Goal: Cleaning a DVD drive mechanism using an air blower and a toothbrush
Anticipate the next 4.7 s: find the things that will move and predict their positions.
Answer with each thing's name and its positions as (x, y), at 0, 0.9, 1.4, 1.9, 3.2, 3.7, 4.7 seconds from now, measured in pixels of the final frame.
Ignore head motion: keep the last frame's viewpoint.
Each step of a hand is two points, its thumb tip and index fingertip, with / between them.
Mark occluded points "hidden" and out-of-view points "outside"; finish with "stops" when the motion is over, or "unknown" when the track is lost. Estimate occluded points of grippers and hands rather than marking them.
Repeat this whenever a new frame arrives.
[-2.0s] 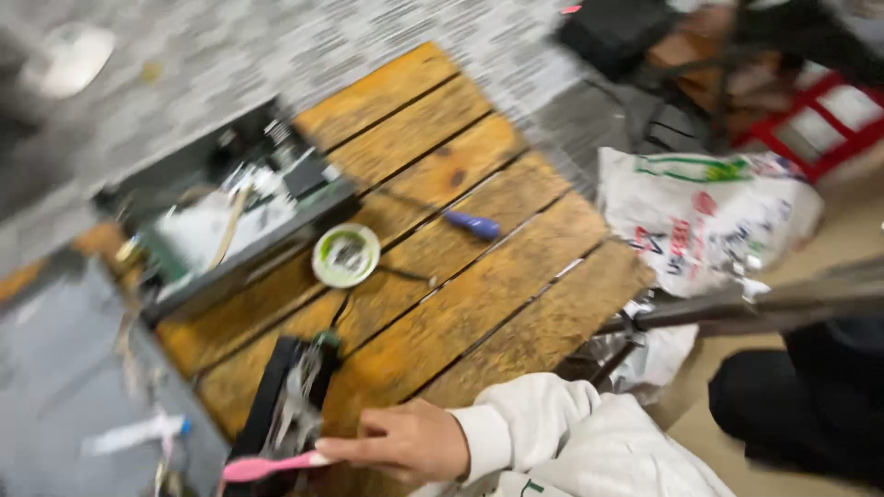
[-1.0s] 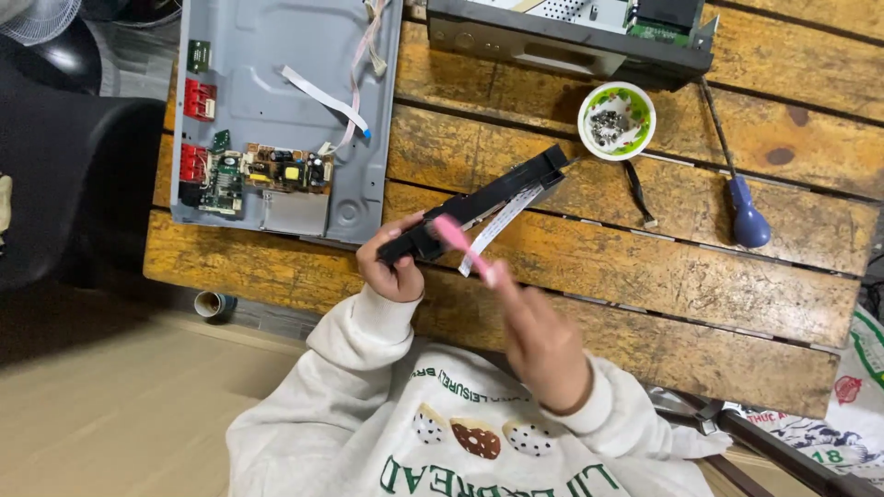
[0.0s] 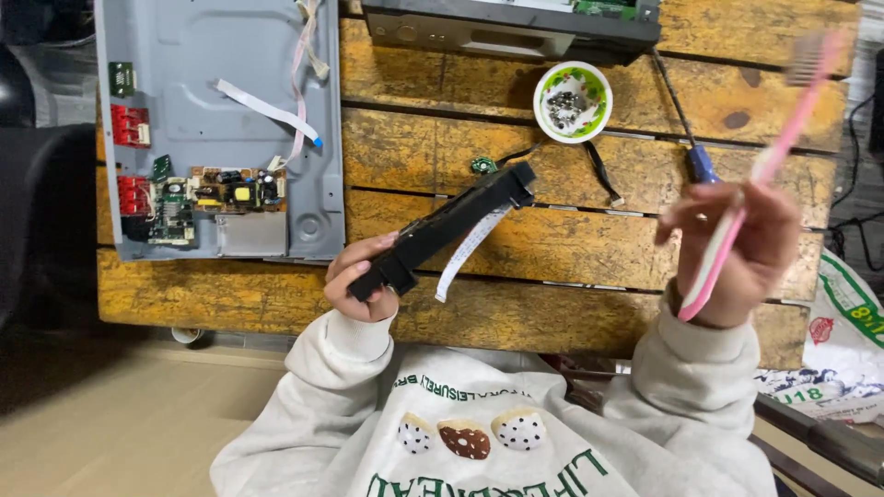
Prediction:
pink and white toothbrush: (757, 179) (523, 96) (536, 102) (525, 102) (573, 75) (528, 109) (610, 92)
left hand: (373, 293)/(363, 267) (371, 284)/(360, 267) (364, 275)/(358, 255) (358, 269)/(355, 244) (358, 264)/(353, 238) (361, 263)/(356, 239) (406, 278)/(387, 224)
right hand: (707, 230)/(738, 200) (507, 79)/(508, 115) (513, 80)/(508, 112) (507, 79)/(513, 115) (566, 39)/(550, 73) (518, 69)/(515, 103) (572, 69)/(603, 105)

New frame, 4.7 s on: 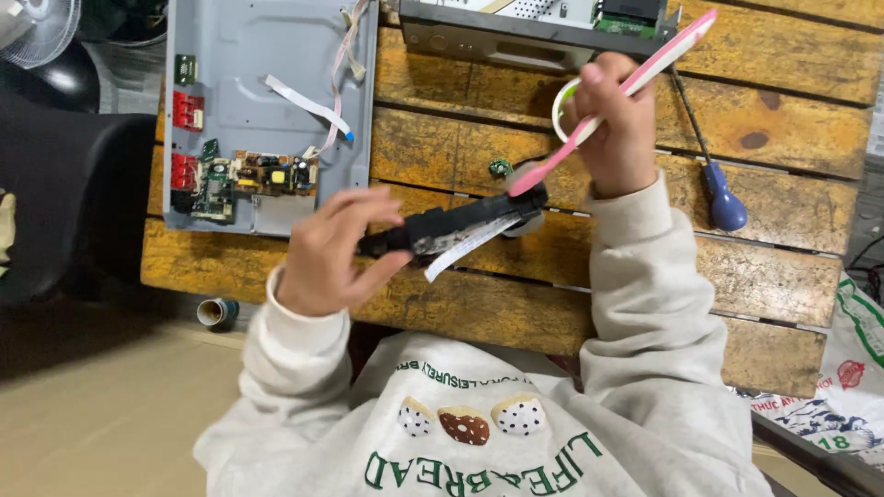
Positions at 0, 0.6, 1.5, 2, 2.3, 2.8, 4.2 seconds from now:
pink and white toothbrush: (615, 99) (629, 166) (598, 286) (583, 233) (495, 250) (534, 217) (479, 236)
black DVD drive mechanism: (453, 226) (499, 219) (527, 211) (504, 144) stops
left hand: (414, 257)/(402, 207) (515, 230)/(484, 201) (483, 246)/(479, 200) (458, 192)/(450, 156) (467, 196)/(456, 162) (457, 191)/(457, 157) (452, 182)/(447, 149)
right hand: (580, 76)/(608, 112) (660, 121)/(646, 164) (609, 311)/(591, 280) (578, 259)/(590, 249) (498, 275)/(487, 271) (533, 252)/(526, 240) (586, 235)/(581, 219)

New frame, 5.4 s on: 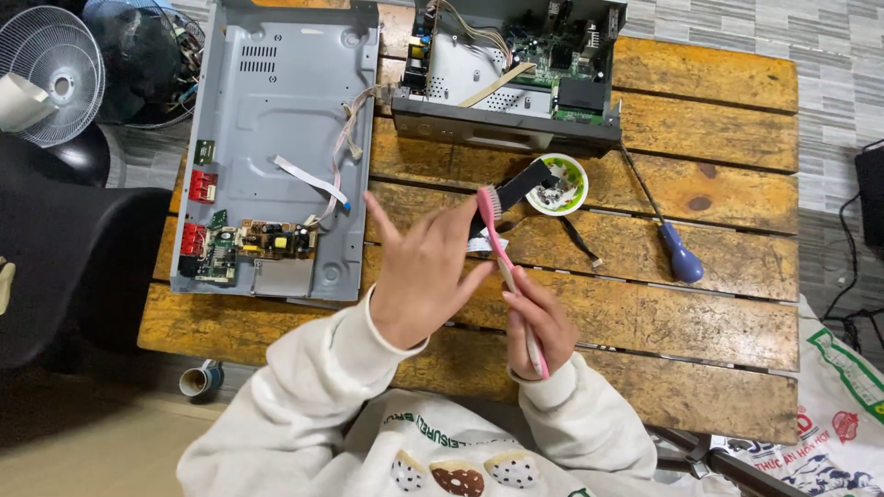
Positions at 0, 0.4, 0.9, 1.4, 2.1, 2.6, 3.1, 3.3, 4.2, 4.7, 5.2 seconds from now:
pink and white toothbrush: (511, 283) (569, 264) (582, 287) (525, 292) (496, 276) (526, 265) (487, 273) (516, 264) (521, 267) (528, 263) (520, 263)
black DVD drive mechanism: (504, 196) (507, 197) (489, 230) (474, 223) (462, 210) (452, 217) (476, 236) (480, 239) (485, 253) stops
left hand: (493, 263)/(478, 201) (506, 216)/(489, 191) (469, 259)/(463, 231) (428, 256)/(429, 230) (390, 253)/(407, 226) (379, 234)/(397, 222) (389, 240)/(419, 230) (386, 242)/(422, 234) (387, 240)/(415, 236) (394, 237)/(409, 221) (395, 243)/(429, 242)
right hand: (514, 308)/(509, 296) (563, 287)/(560, 273) (602, 333)/(588, 318) (554, 311)/(541, 302) (515, 298)/(507, 290) (539, 280)/(540, 278) (507, 275)/(525, 272) (528, 270)/(546, 271) (544, 264)/(569, 268) (542, 268)/(563, 272) (539, 264)/(558, 265)

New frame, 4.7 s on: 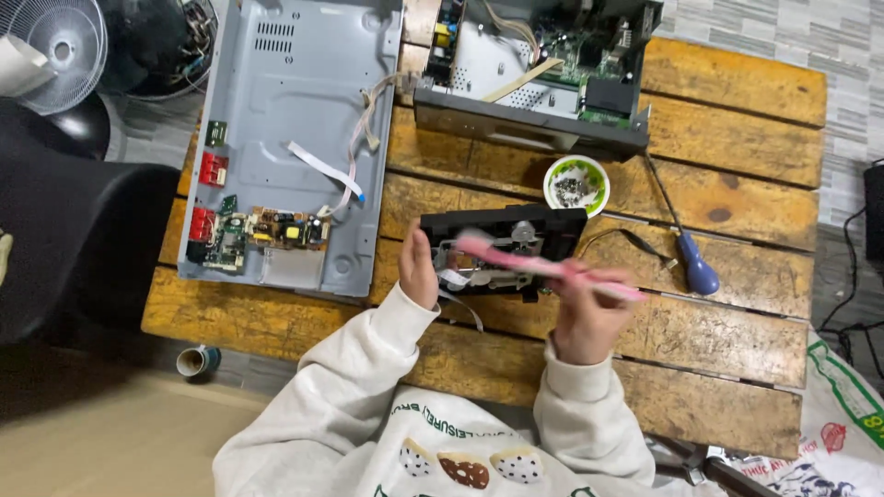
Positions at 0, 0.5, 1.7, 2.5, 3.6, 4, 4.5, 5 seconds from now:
pink and white toothbrush: (550, 268) (540, 268) (555, 274) (635, 272) (634, 250) (632, 264) (649, 244) (633, 246)
black DVD drive mechanism: (501, 250) (502, 253) (497, 246) (488, 244) (484, 239) stops
left hand: (411, 232)/(425, 216) (413, 239)/(446, 240) (438, 237)/(441, 234) (433, 234)/(439, 233) (428, 232)/(431, 222) (431, 232)/(434, 226) (436, 234)/(431, 230) (431, 233)/(423, 222)
right hand: (564, 274)/(585, 280) (560, 270)/(578, 271) (601, 273)/(625, 271) (670, 282)/(690, 287) (682, 261)/(695, 257) (665, 255)/(678, 254) (674, 247)/(686, 246) (648, 237)/(666, 232)

